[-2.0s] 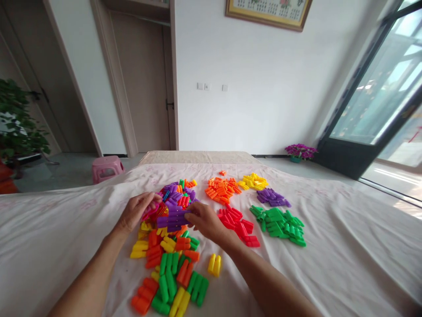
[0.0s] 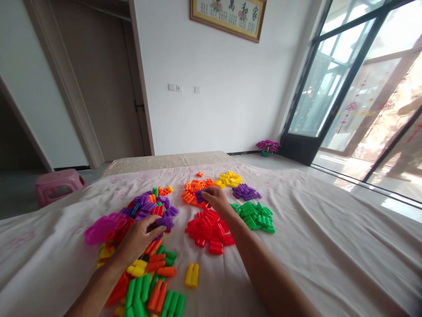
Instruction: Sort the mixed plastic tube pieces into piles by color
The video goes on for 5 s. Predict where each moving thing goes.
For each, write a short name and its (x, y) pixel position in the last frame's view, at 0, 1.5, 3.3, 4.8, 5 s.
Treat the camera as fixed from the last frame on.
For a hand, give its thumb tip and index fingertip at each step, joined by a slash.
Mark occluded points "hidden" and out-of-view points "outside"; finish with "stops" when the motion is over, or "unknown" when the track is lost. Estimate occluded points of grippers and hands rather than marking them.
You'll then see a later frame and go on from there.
magenta plastic piece: (104, 229) (104, 229) (113, 223) stops
right hand: (201, 195)/(200, 197) (170, 222)/(166, 219) (171, 224)/(168, 220) (171, 218)/(169, 208) (172, 218)/(170, 209)

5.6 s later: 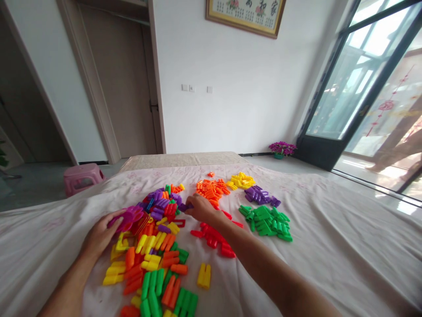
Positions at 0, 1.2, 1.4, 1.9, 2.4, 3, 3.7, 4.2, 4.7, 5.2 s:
purple tube piece: hidden hidden hidden hidden hidden (174, 196) (231, 185) hidden hidden hidden
right hand: (187, 212)/(188, 207) (232, 191)/(228, 188) (191, 197)/(188, 191) (206, 192)/(200, 192) (241, 187)/(237, 185) (178, 200)/(173, 199) (231, 190)/(229, 188) (251, 206)/(243, 198) (257, 200)/(252, 189) (267, 202)/(272, 211)

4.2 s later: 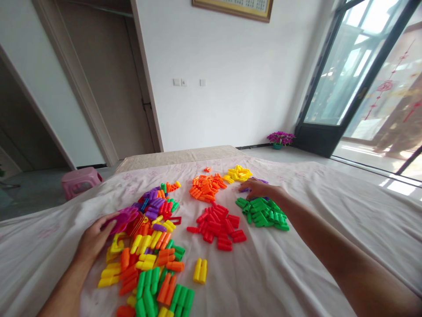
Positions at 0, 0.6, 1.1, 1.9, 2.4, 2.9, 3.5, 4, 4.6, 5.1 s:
red tube piece: (166, 210) (166, 210) (166, 210) (166, 210) (171, 205) (211, 197) hidden hidden hidden hidden
green tube piece: (174, 206) (174, 206) (174, 206) (174, 206) (174, 206) (174, 206) (174, 206) (174, 206) (171, 203) (211, 189)
left hand: (116, 220)/(118, 215) (116, 220)/(118, 215) (116, 219)/(118, 215) (116, 219)/(120, 214) (116, 219)/(120, 214) (115, 220)/(119, 215) (116, 219)/(119, 214) (113, 223)/(119, 213) (110, 227)/(119, 215) (110, 226)/(118, 216)
right hand: (248, 199)/(240, 191) (254, 191)/(249, 182) (263, 193)/(269, 201) (199, 196)/(194, 195) (170, 211)/(168, 201) (213, 204)/(208, 195) (183, 223)/(176, 220) (185, 218)/(180, 216) (170, 208)/(171, 200) (211, 187)/(211, 189)

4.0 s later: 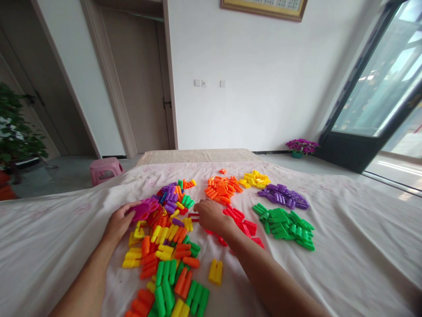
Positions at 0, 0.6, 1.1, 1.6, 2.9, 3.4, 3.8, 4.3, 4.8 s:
green tube piece: (188, 203) (187, 200) (228, 192) hidden hidden hidden hidden hidden hidden
green tube piece: (181, 184) (181, 184) (181, 184) (181, 184) (181, 184) (181, 184) (182, 184) (214, 188) hidden
right hand: (202, 217)/(196, 214) (187, 205)/(188, 197) (230, 189)/(229, 192) (270, 191)/(268, 193) (258, 201)/(255, 203) (196, 186)/(186, 179) (184, 184)/(181, 184) (216, 188)/(210, 183) (257, 195)/(250, 195)

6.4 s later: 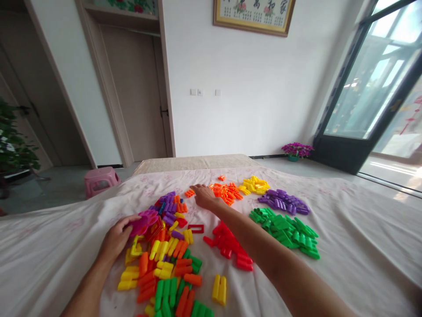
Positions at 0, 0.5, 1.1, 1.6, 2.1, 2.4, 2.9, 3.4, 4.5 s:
orange tube piece: (189, 194) (185, 198) (208, 203) hidden hidden hidden hidden hidden hidden
small yellow tube piece: (193, 190) (193, 190) (193, 190) (193, 190) (222, 185) (244, 184) hidden hidden hidden
right hand: (198, 196)/(190, 188) (188, 203)/(184, 200) (206, 209)/(203, 202) (192, 198)/(191, 193) (222, 187)/(218, 186) (249, 187)/(242, 182) (239, 196)/(236, 195) (197, 211)/(192, 210) (178, 220)/(177, 212)

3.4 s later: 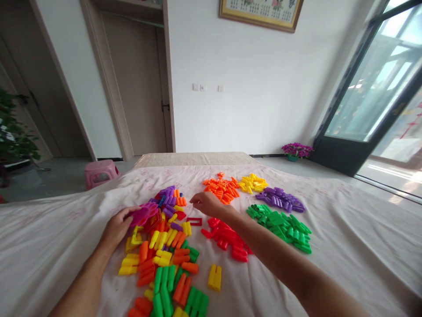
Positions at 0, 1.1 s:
right hand: (195, 205)/(191, 204) (177, 213)/(176, 206)

